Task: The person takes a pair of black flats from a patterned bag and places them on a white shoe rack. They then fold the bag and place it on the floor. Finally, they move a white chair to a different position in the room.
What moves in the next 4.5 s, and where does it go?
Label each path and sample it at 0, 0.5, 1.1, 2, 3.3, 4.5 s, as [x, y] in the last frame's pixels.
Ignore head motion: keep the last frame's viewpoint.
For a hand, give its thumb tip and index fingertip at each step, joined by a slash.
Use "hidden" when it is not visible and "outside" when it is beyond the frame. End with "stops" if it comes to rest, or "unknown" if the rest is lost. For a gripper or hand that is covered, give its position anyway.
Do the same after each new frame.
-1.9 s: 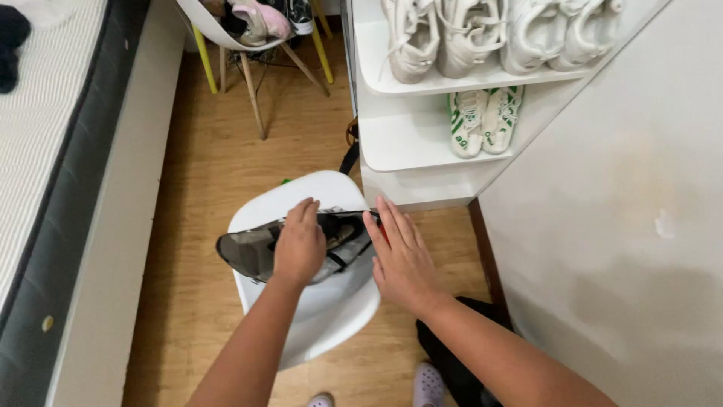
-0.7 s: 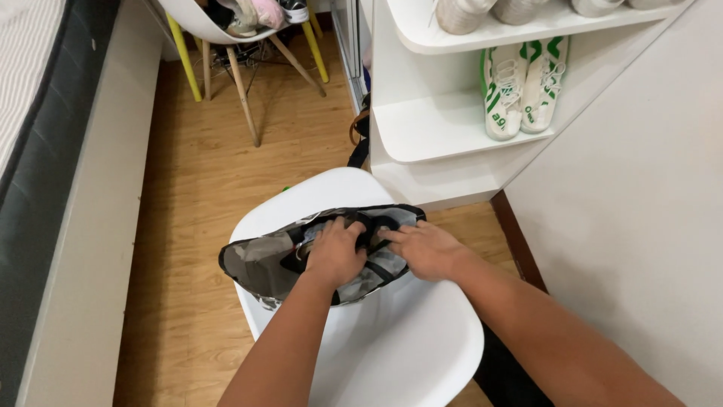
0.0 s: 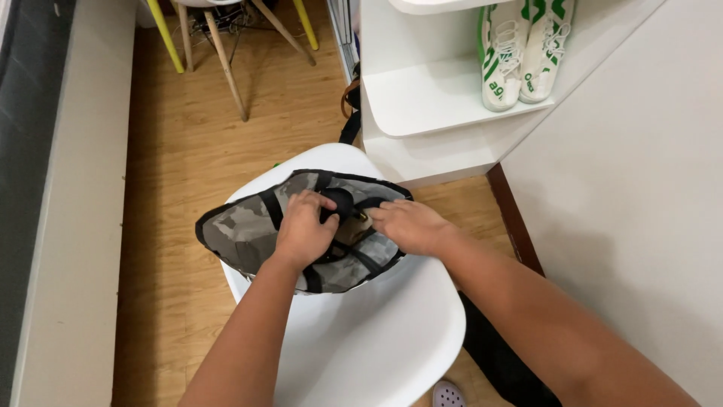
black pointed-toe shoe: [336, 205] [312, 207] [357, 169] [499, 72] [411, 91] [420, 98]
black pointed-toe shoe: [359, 226] [339, 238] [474, 208] [573, 121] [460, 84] [449, 93]
left hand: [335, 219]/[331, 210] [330, 209]/[291, 192] [368, 202]/[343, 168] [507, 154]/[495, 116] [419, 147]/[423, 134] [438, 146]/[435, 122]
right hand: [389, 230]/[381, 228] [370, 230]/[365, 229] [557, 222]/[534, 197] [632, 138]/[628, 137] [473, 135]/[469, 121] [462, 132]/[454, 107]

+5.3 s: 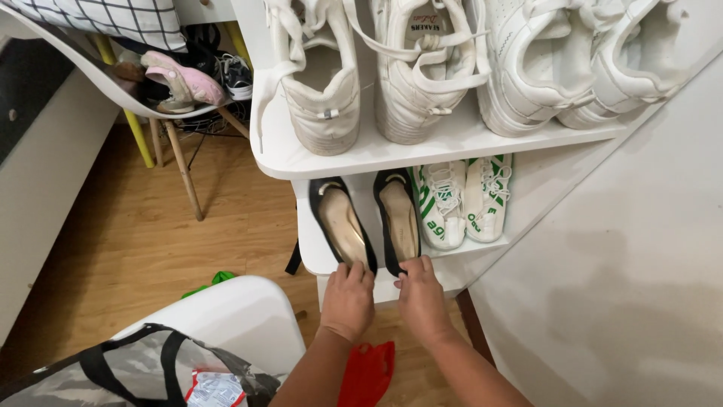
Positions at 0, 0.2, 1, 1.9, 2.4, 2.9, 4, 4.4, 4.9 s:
black pointed-toe shoe: [341, 224] [337, 219] [352, 211] [361, 211] [364, 210] [361, 208] [339, 210] [347, 215] [348, 230]
black pointed-toe shoe: [398, 220] [402, 217] [395, 208] [398, 206] [402, 207] [397, 205] [399, 203] [391, 213] [383, 219]
left hand: [363, 292]/[368, 278] [350, 278]/[356, 268] [367, 275]/[362, 258] [383, 274]/[374, 249] [375, 274]/[381, 259] [383, 276]/[374, 236] [339, 262]/[337, 246] [381, 261]/[365, 246] [378, 277]/[369, 229]
right hand: [405, 275]/[403, 268] [406, 272]/[404, 268] [396, 258]/[400, 249] [409, 263]/[410, 242] [420, 266]/[416, 249] [404, 267]/[407, 235] [414, 271]/[412, 236] [395, 263]/[392, 243] [398, 262]/[385, 236]

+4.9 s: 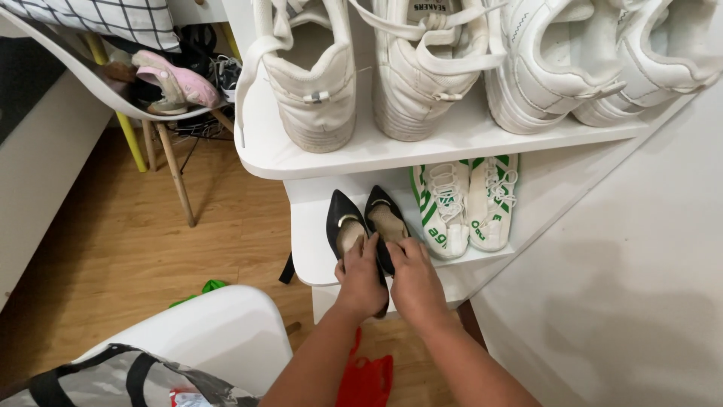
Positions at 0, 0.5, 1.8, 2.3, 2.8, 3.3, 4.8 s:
black pointed-toe shoe: [350, 235] [356, 247] [355, 240] [354, 238] [363, 232] [381, 234] [392, 217]
black pointed-toe shoe: [387, 224] [389, 227] [392, 243] [391, 243] [367, 281] [355, 285] [354, 220]
left hand: [381, 286]/[372, 235] [395, 295]/[368, 243] [366, 300]/[361, 272] [367, 298]/[373, 284] [337, 289]/[352, 276] [325, 254]/[330, 253] [368, 297]/[366, 249]
right hand: [404, 271]/[390, 243] [396, 272]/[398, 241] [376, 295]/[381, 282] [387, 302]/[369, 288] [392, 278]/[380, 250] [393, 273]/[390, 268] [406, 277]/[399, 246]

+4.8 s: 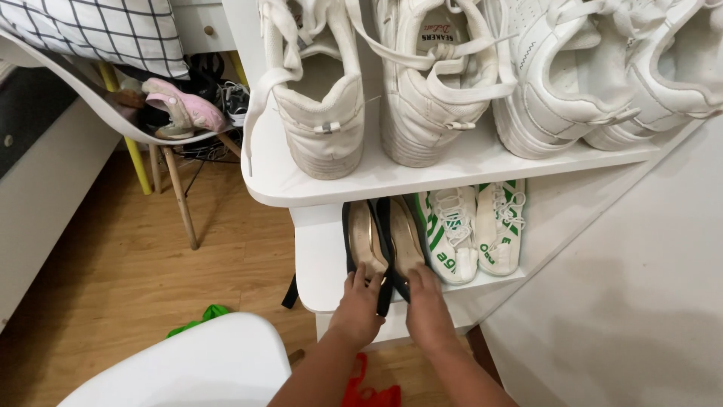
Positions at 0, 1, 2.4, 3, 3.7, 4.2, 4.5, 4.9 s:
black pointed-toe shoe: [403, 240] [415, 225] stops
black pointed-toe shoe: [365, 243] [373, 224] stops
left hand: [380, 324]/[377, 273] [417, 311]/[378, 244] unknown
right hand: [419, 302]/[411, 270] [431, 325]/[451, 260] unknown

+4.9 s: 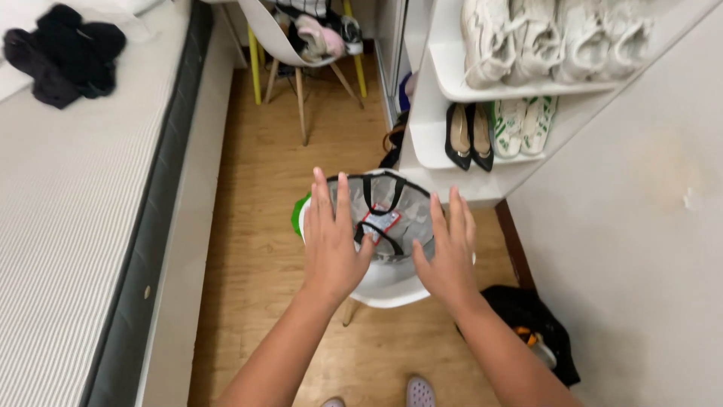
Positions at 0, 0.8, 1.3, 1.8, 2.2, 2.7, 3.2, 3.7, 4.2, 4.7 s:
black-and-white patterned tote bag: [380, 215] [380, 215] [381, 212] [372, 221] [391, 210] [396, 196] [398, 211] [400, 209] [426, 168] [416, 171]
left hand: [368, 236]/[338, 176] [346, 234]/[355, 186] [358, 246]/[365, 224] [362, 231]/[380, 222] [366, 224]/[382, 210] [348, 201]/[343, 194] [382, 213]/[340, 130] [395, 184]/[385, 184] [412, 163]/[415, 163] [402, 160]/[409, 143]
right hand: [416, 243]/[434, 194] [394, 220]/[397, 176] [403, 238]/[406, 194] [416, 237]/[423, 183] [434, 221]/[433, 198] [475, 184]/[487, 162] [480, 178]/[498, 172] [491, 164]/[522, 134] [516, 197]/[470, 178] [506, 200]/[453, 191]

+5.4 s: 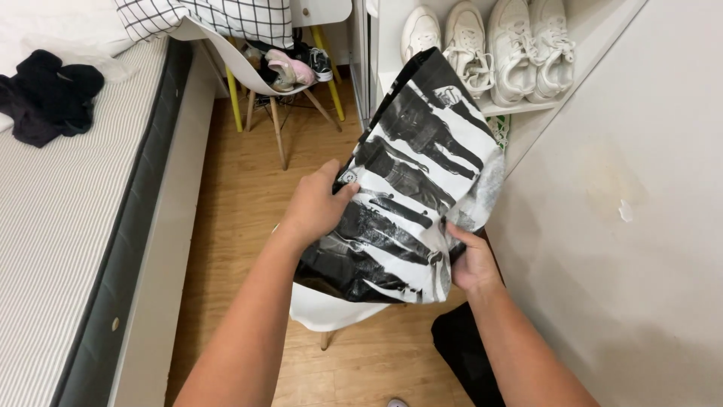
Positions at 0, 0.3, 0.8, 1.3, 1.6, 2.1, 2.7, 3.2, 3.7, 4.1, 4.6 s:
black-and-white patterned tote bag: [401, 192] [403, 186] [412, 197] [423, 208] [446, 216] [446, 217] [493, 245] [512, 300] [574, 378] [522, 372] [516, 378]
red-and-white packet: hidden hidden hidden hidden hidden hidden [515, 265] outside outside outside outside
left hand: [355, 185]/[342, 178] [354, 191]/[352, 166] [403, 207]/[391, 182] [394, 190]/[394, 180] [407, 194]/[412, 187] [404, 193]/[401, 189] [445, 205]/[438, 205] [461, 292]/[453, 273] [535, 379]/[527, 356] [494, 387]/[481, 371] [480, 374]/[477, 354]
right hand: [449, 224]/[448, 209] [472, 211]/[447, 206] [430, 209]/[430, 177] [410, 247]/[403, 231] [404, 244]/[389, 217] [425, 234]/[419, 227] [502, 215]/[518, 195] [685, 310]/[696, 313] outside outside [553, 384]/[554, 368]

